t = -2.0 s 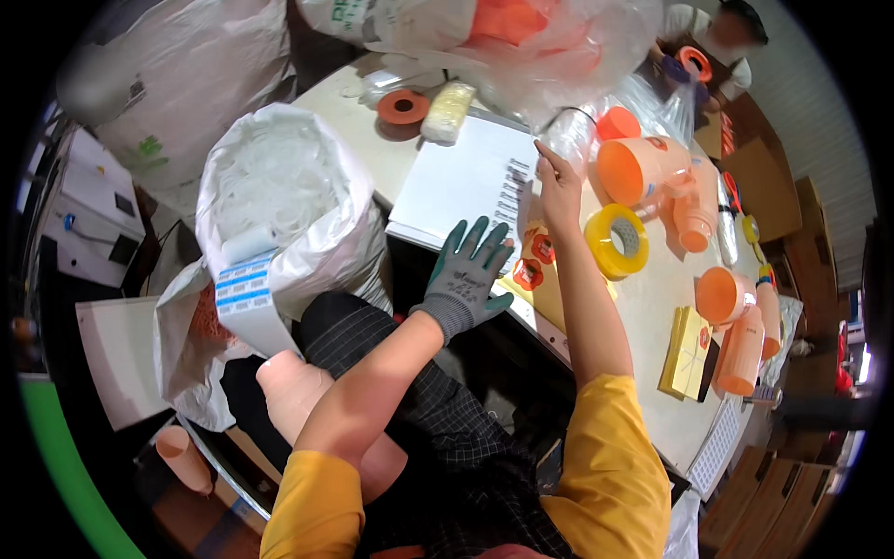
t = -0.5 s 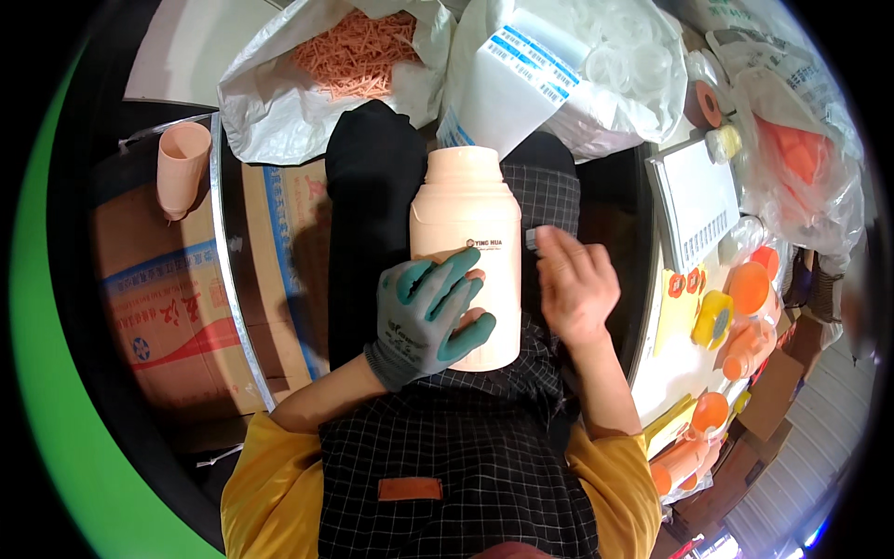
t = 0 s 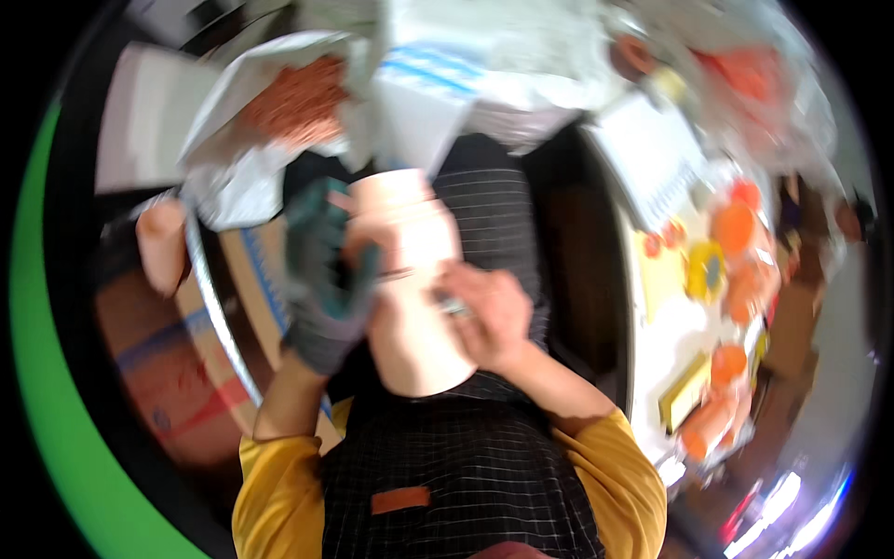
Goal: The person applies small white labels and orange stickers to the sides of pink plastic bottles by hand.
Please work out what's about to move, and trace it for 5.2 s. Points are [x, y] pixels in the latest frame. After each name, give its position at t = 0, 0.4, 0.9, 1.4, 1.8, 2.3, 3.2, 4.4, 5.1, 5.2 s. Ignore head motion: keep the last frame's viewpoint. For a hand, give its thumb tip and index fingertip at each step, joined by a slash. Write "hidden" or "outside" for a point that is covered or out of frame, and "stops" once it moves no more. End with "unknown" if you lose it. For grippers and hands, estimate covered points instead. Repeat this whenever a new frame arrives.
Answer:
pink plastic bottle with handle: [411, 284] [394, 288] [414, 256] [414, 256] [414, 256] [410, 274] [408, 274] [762, 236] [749, 326] [749, 326]
pink plastic bottle with handle: [162, 245] [162, 245] [162, 245] [162, 245] [162, 245] [162, 245] [162, 245] [162, 245] [177, 246] [167, 263]
orange flower sticker: [673, 235] [673, 235] [660, 223] [703, 229] [545, 223] [407, 278] [417, 280] [781, 244] hidden hidden
small wad of label film: [451, 305] [580, 274] [579, 266] [577, 257] [576, 249] [479, 277] [481, 281] hidden hidden hidden
yellow sticker backing sheet: [661, 277] [661, 277] [660, 254] [666, 269] [665, 325] stops
left hand: [378, 254]/[358, 209] [358, 188]/[348, 156] [607, 303]/[635, 259] [604, 301]/[634, 262] [525, 399]/[546, 367] [451, 370]/[387, 317] [456, 372]/[410, 307] [452, 346]/[450, 296] [209, 228]/[200, 211] [203, 248]/[197, 237]
right hand: [446, 308]/[443, 280] [578, 288]/[596, 266] [648, 257]/[653, 250] [682, 256]/[690, 240] [566, 261]/[560, 236] [464, 296]/[429, 285] [478, 298]/[442, 285] [750, 255]/[765, 263] [577, 289]/[603, 266] [547, 289]/[572, 259]

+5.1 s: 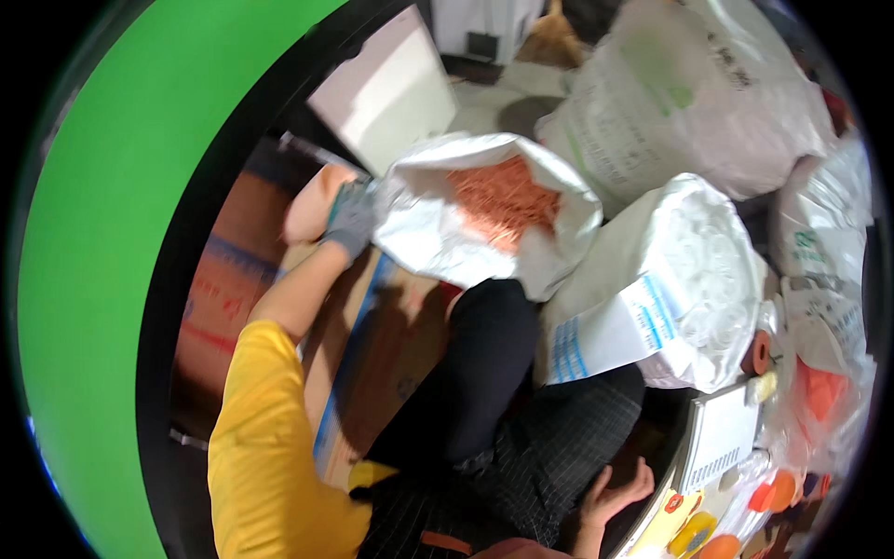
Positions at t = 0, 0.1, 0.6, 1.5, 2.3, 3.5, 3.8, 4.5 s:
pink plastic bottle with handle: [316, 204] [290, 206] [339, 211] [507, 453] [528, 458] [533, 427] [533, 434] [515, 471]
strip of blue barcode labels: [615, 328] [615, 328] [615, 328] [615, 328] [615, 328] [615, 328] [615, 328] [604, 313]
translucent plastic ring: hidden hidden hidden hidden [693, 306] [537, 423] [538, 433] hidden
left hand: [349, 215]/[351, 194] [326, 223]/[326, 209] [330, 283]/[327, 258] [497, 478]/[497, 451] [515, 483]/[534, 418] [526, 449]/[535, 417] [535, 414]/[536, 401] [563, 336]/[563, 309]
right hand: [610, 465]/[641, 456] [592, 454]/[626, 441] [562, 422]/[606, 377] [479, 449]/[537, 421] [681, 317]/[687, 299] [508, 467]/[537, 457] [508, 471]/[540, 463] [564, 483]/[608, 468]

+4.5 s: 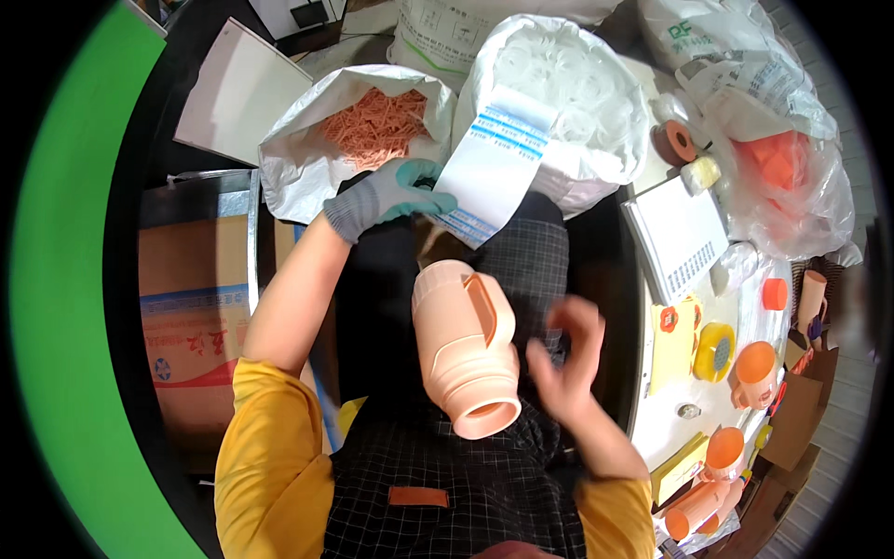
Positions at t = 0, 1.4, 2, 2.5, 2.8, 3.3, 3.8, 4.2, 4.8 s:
pink plastic bottle with handle: [465, 347] [446, 329] [425, 335] [465, 309] [432, 298] [450, 295] [453, 284] stops
small brand logo label: hidden hidden hidden hidden [716, 255] [716, 255] [716, 255] [710, 250] [673, 241]
blue and white barcode label: hidden [401, 293] [368, 305] [385, 232] hidden hidden hidden hidden hidden
strip of blue barcode labels: [492, 170] [480, 153] stops
left hand: [455, 204]/[453, 185] [386, 310]/[379, 287] [352, 310]/[353, 301] [376, 318]/[352, 270] [382, 328]/[375, 283] [441, 320]/[425, 270] [583, 316]/[615, 275] [624, 320]/[657, 284] [588, 382]/[603, 348]
right hand: [527, 343]/[558, 307] [466, 422]/[505, 331] [452, 408]/[453, 362] [545, 386]/[550, 268] [467, 251]/[472, 233] [688, 390]/[699, 400] [699, 335]/[707, 329] [701, 263]/[703, 263] [654, 272]/[657, 250]

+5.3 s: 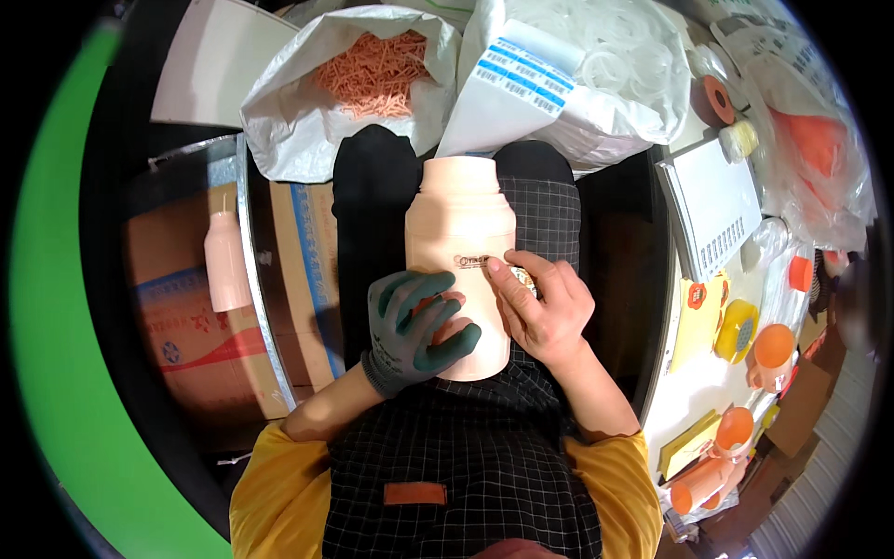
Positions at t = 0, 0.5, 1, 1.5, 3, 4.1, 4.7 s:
pink plastic bottle with handle: [461, 266] [468, 264] [470, 261] [445, 285] [490, 231] [459, 263] [465, 255]
small brand logo label: [474, 261] [456, 254] [473, 257] hidden hidden hidden hidden
orange flower sticker: [697, 295] [697, 295] [697, 295] [697, 295] [690, 312] [459, 276] [438, 252]
blue and white barcode label: hidden hidden hidden hidden [501, 344] hidden [507, 326]
small wad of label film: [522, 279] [507, 270] [505, 308] [503, 354] [720, 339] [484, 252] [592, 308]
left hand: [470, 324]/[460, 303] [465, 321]/[468, 320] [478, 316]/[472, 287] [430, 185]/[438, 157] [666, 295]/[696, 275] [465, 354]/[446, 293] [435, 309]/[433, 266]
right hand: [499, 282]/[488, 258] [499, 277]/[487, 253] [514, 285]/[509, 259] [475, 357]/[491, 310] [693, 320]/[700, 330] [473, 263]/[515, 238] [539, 286]/[565, 270]

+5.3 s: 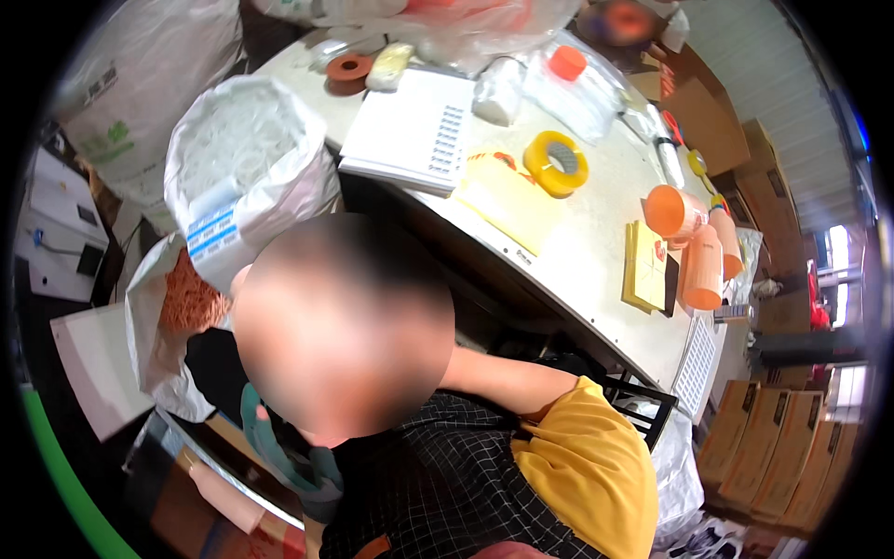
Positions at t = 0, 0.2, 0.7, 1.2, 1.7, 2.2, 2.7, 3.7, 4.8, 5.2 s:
pink plastic bottle with handle: [324, 342] [477, 185] [649, 198] stops
pink plastic bottle with handle: [226, 498] [226, 498] [226, 498] [226, 498] [226, 498] [226, 498] [208, 459] [286, 434] [218, 403] [299, 396]
orange flower sticker: [423, 170] [476, 119] [654, 154] [654, 154] hidden hidden hidden hidden hidden hidden
small wad of label film: [522, 250] [577, 229] [586, 223] [612, 244] stops
yellow sticker backing sheet: [504, 203] [504, 203] [504, 203] [479, 230] hidden hidden hidden hidden hidden hidden
left hand: [324, 439]/[254, 399] [339, 417]/[297, 376] [372, 396]/[350, 357] [393, 395]/[382, 360] [405, 390]/[390, 357] [235, 432]/[206, 449] [212, 465]/[215, 464] [323, 441]/[305, 430] [291, 409]/[201, 415] [364, 405]/[291, 374]
right hand: [362, 347]/[360, 314] [538, 210]/[537, 208] [579, 215]/[605, 204] [504, 263]/[500, 249] [511, 277]/[502, 278] [432, 291]/[425, 281] [308, 322]/[297, 313] [309, 450]/[261, 401] [278, 406]/[215, 384] [296, 143]/[303, 134]

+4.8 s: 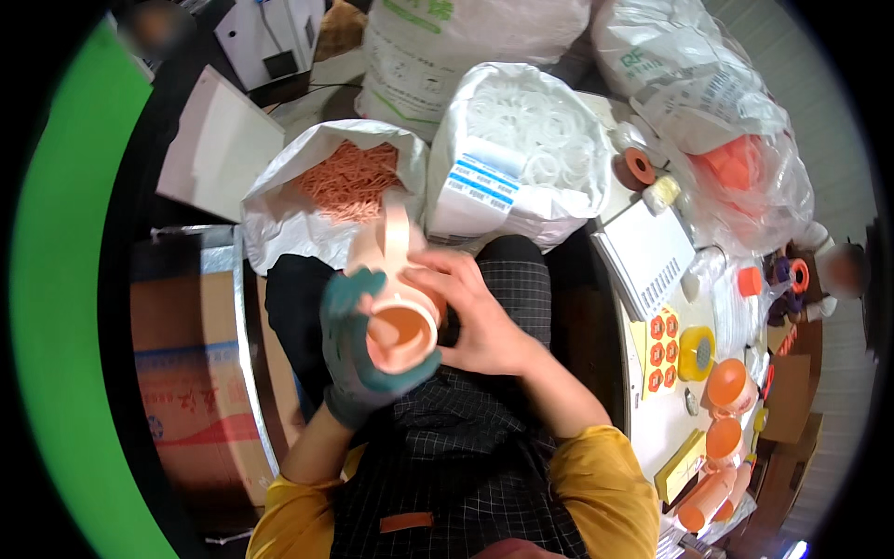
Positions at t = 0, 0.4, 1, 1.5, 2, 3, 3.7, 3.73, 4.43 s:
pink plastic bottle with handle: [394, 293] [468, 347] [465, 342] [458, 334] [468, 334] [473, 354] [567, 318] [567, 318] [555, 323]
strip of blue barcode labels: [471, 198] [471, 198] [471, 198] [471, 198] [471, 198] [471, 198] [474, 214] [476, 216] [469, 230]
translucent plastic ring: hidden [562, 169] [498, 266] [457, 336] [464, 336] hidden hidden hidden hidden
left hand: [436, 349]/[372, 288] [491, 391]/[478, 327] [483, 381]/[456, 319] [459, 378]/[434, 354] [450, 314]/[445, 296] [540, 453]/[557, 435] [437, 281]/[428, 247] [436, 282]/[427, 248] [415, 308]/[416, 304]
right hand: [422, 338]/[403, 277] [561, 168]/[569, 166] [505, 278]/[514, 267] [473, 396]/[476, 363] [455, 383]/[479, 364] [534, 404]/[525, 383] [553, 394]/[609, 353] [552, 394]/[610, 353] [539, 405]/[609, 359]

